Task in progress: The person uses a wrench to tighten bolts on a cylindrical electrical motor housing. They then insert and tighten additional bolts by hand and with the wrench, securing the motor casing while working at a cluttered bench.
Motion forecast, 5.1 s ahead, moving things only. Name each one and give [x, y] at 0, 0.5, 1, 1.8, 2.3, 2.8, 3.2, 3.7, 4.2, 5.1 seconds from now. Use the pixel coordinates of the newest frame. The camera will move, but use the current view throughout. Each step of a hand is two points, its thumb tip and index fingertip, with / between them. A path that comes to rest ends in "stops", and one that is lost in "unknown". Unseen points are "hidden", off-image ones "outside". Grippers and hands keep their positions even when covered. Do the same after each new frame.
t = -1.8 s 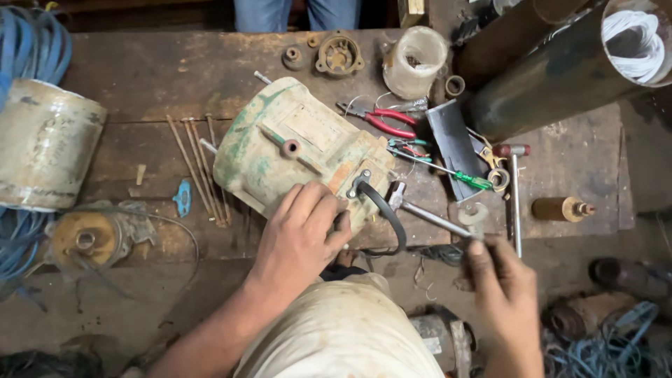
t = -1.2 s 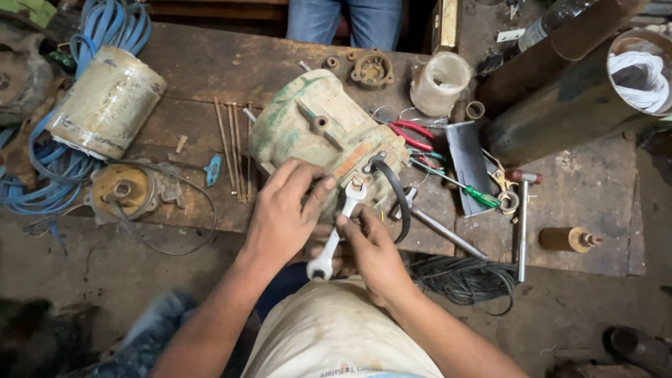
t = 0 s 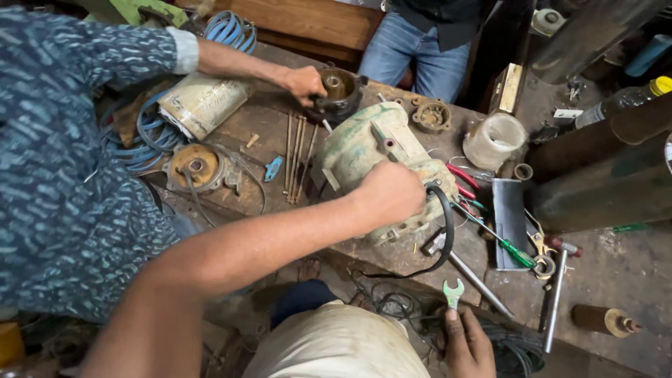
silver open-end wrench: [454, 307] [462, 308] [457, 311] [460, 325] [452, 324] [437, 314] [409, 277] [364, 216] [440, 235] [373, 227]
pale green motor housing: [383, 168] [378, 174] [377, 175] [389, 176] [391, 177] [387, 174] [387, 164] [380, 147] [372, 141] [370, 148]
left hand: [412, 203]/[404, 199] [415, 212]/[408, 196] [413, 203]/[409, 194] [416, 208]/[403, 205] [418, 222]/[395, 203] [418, 210]/[411, 197] [420, 198]/[402, 195] [367, 186]/[388, 175] [332, 162]/[341, 155] [307, 171]/[315, 165]
right hand: [450, 313]/[438, 315] [458, 315]/[447, 315] [454, 318]/[443, 317] [459, 335]/[449, 342] [452, 331]/[441, 336] [437, 301]/[428, 311] [415, 262]/[407, 263] [384, 209]/[367, 207] [436, 235]/[426, 247] [389, 206]/[372, 209]

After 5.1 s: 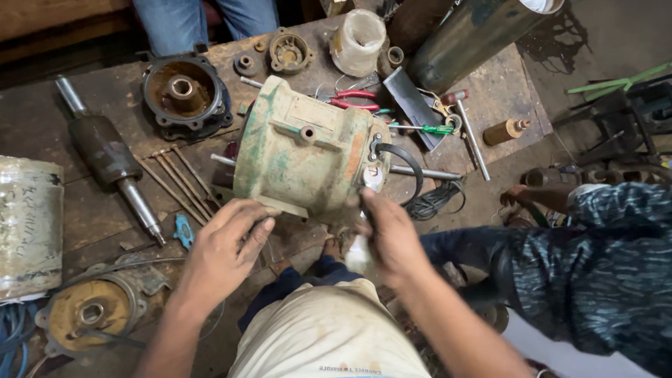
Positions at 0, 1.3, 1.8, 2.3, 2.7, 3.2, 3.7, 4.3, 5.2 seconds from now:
silver open-end wrench: [365, 215] [397, 148] hidden hidden hidden [512, 113] [491, 189] [478, 197] [479, 200]
pale green motor housing: [310, 150] [312, 154] [313, 151] [310, 148] [314, 148] [314, 144] [322, 142] stops
left hand: [272, 224]/[268, 209] [363, 191]/[359, 167] [384, 174]/[375, 166] [366, 179]/[373, 156] [388, 166]/[378, 156] [380, 169]/[366, 158] [387, 178]/[373, 158] [403, 166]/[378, 153] [393, 178]/[374, 144]
right hand: [365, 187]/[348, 199] [399, 158]/[407, 149] [422, 150]/[424, 144] [422, 144]/[429, 145] [425, 134]/[415, 130] [518, 112]/[526, 106] [493, 193]/[494, 186] [484, 200]/[482, 192] [483, 206]/[482, 198]

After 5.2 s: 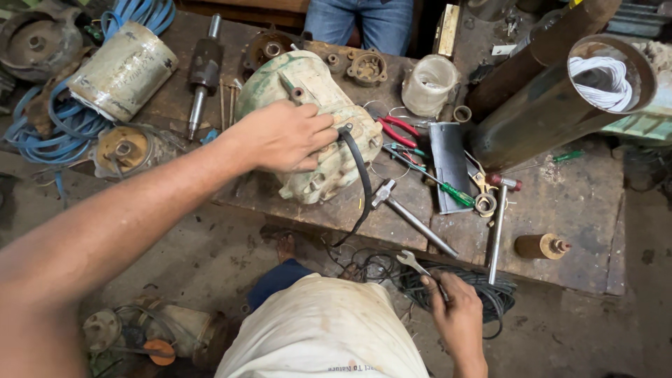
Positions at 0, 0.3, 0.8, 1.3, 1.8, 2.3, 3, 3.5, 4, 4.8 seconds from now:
silver open-end wrench: [427, 274] [424, 274] [421, 282] [410, 284] [393, 302] [370, 359] [366, 354] [371, 363] stops
small brass plug bolt: hidden hidden [275, 122] [273, 134] [270, 145] [304, 140] [305, 136] [307, 140] [308, 143] [306, 145]
left hand: [320, 166]/[323, 130] [326, 156]/[315, 132] [288, 130]/[290, 119] unknown
right hand: [426, 280]/[433, 275] [424, 281]/[431, 276] [423, 289]/[428, 286] [410, 290]/[415, 286] [393, 310]/[401, 312] [365, 341]/[370, 349] [364, 337]/[366, 347] [368, 344]/[369, 355] stops

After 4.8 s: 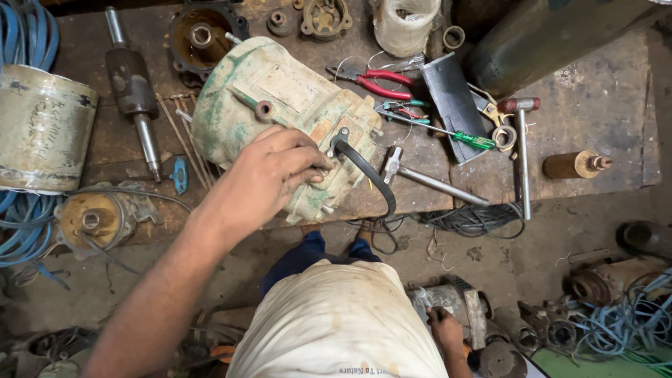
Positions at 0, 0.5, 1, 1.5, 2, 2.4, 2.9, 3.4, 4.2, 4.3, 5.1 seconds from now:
silver open-end wrench: [434, 315] [433, 315] [431, 314] hidden hidden hidden hidden hidden [444, 318] [446, 318] [522, 200]
small brass plug bolt: [322, 170] [323, 169] [321, 169] [316, 185] [316, 187] [318, 167] [320, 169] [321, 170] [312, 179] [312, 179] [290, 157]
left hand: [318, 179]/[324, 163] [323, 185]/[322, 152] [316, 178]/[320, 160] [308, 197]/[318, 176] [306, 197]/[316, 179] [312, 176]/[312, 160] [306, 179]/[315, 160] [323, 184]/[320, 157] [297, 186]/[322, 168] [295, 187]/[321, 168] [290, 162]/[287, 159]
right hand: [425, 300]/[427, 306] [424, 301]/[426, 306] [422, 299]/[424, 305] [419, 298]/[422, 303] [423, 295]/[427, 302] [421, 298]/[425, 302] [421, 301]/[424, 305] [421, 300]/[425, 304] [438, 312]/[441, 316] [441, 312]/[444, 316] [523, 206]/[524, 201]

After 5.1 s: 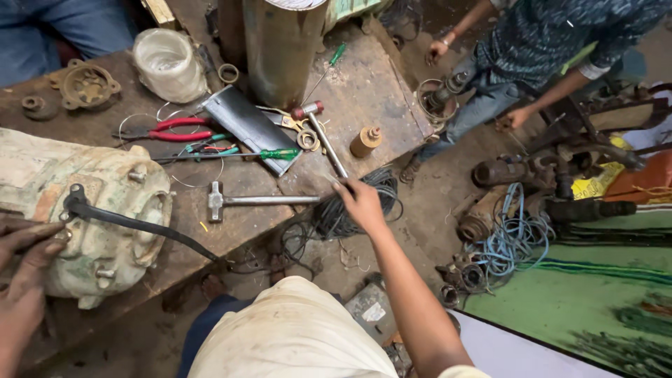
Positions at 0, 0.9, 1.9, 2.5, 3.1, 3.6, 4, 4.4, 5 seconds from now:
silver open-end wrench: [338, 183] [317, 123] [325, 149] stops
pale green motor housing: [68, 210] [68, 210] [64, 200] [79, 199] [59, 203] stops
small brass plug bolt: [61, 235] [67, 221] [74, 238] stops
black motor power cable: [155, 229] [155, 229] [109, 265] [82, 280] outside outside outside stops
left hand: [55, 241]/[55, 239] [54, 238]/[36, 216] outside outside outside outside outside [96, 319]/[64, 307] [157, 344]/[143, 330]
right hand: [336, 187]/[339, 183] [308, 129]/[310, 118] [119, 290]/[132, 301] [56, 346]/[85, 310] outside/[53, 371] [280, 295]/[286, 296] [329, 280]/[331, 280] [309, 269]/[313, 266] [313, 195]/[320, 185]

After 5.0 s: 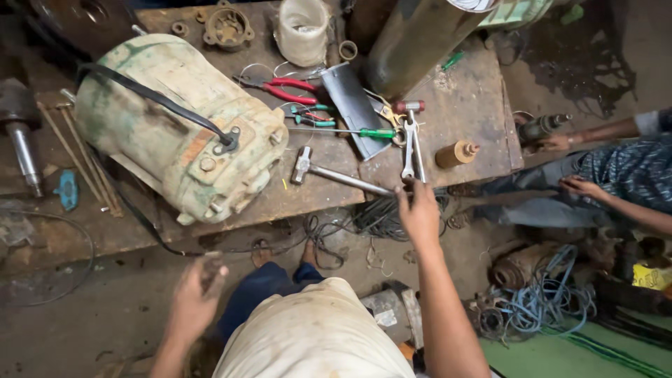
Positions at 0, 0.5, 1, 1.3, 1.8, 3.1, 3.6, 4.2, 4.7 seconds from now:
black motor power cable: [160, 98] [160, 98] [160, 98] [160, 98] [160, 98] [199, 110] [209, 120] [163, 149] [182, 144]
left hand: [221, 272]/[212, 257] [177, 302]/[176, 292] [181, 238]/[177, 228] [185, 221]/[178, 212] [203, 198]/[197, 187] [213, 122]/[209, 104] [217, 121]/[211, 108] [178, 173]/[171, 167] [177, 146]/[178, 141]
right hand: [395, 189]/[403, 183] [322, 258]/[328, 252] [384, 242]/[387, 234] [444, 260]/[433, 248] [469, 234]/[455, 225] [437, 179]/[430, 177] [467, 187]/[458, 185] [502, 134]/[505, 127] [483, 126]/[486, 119]

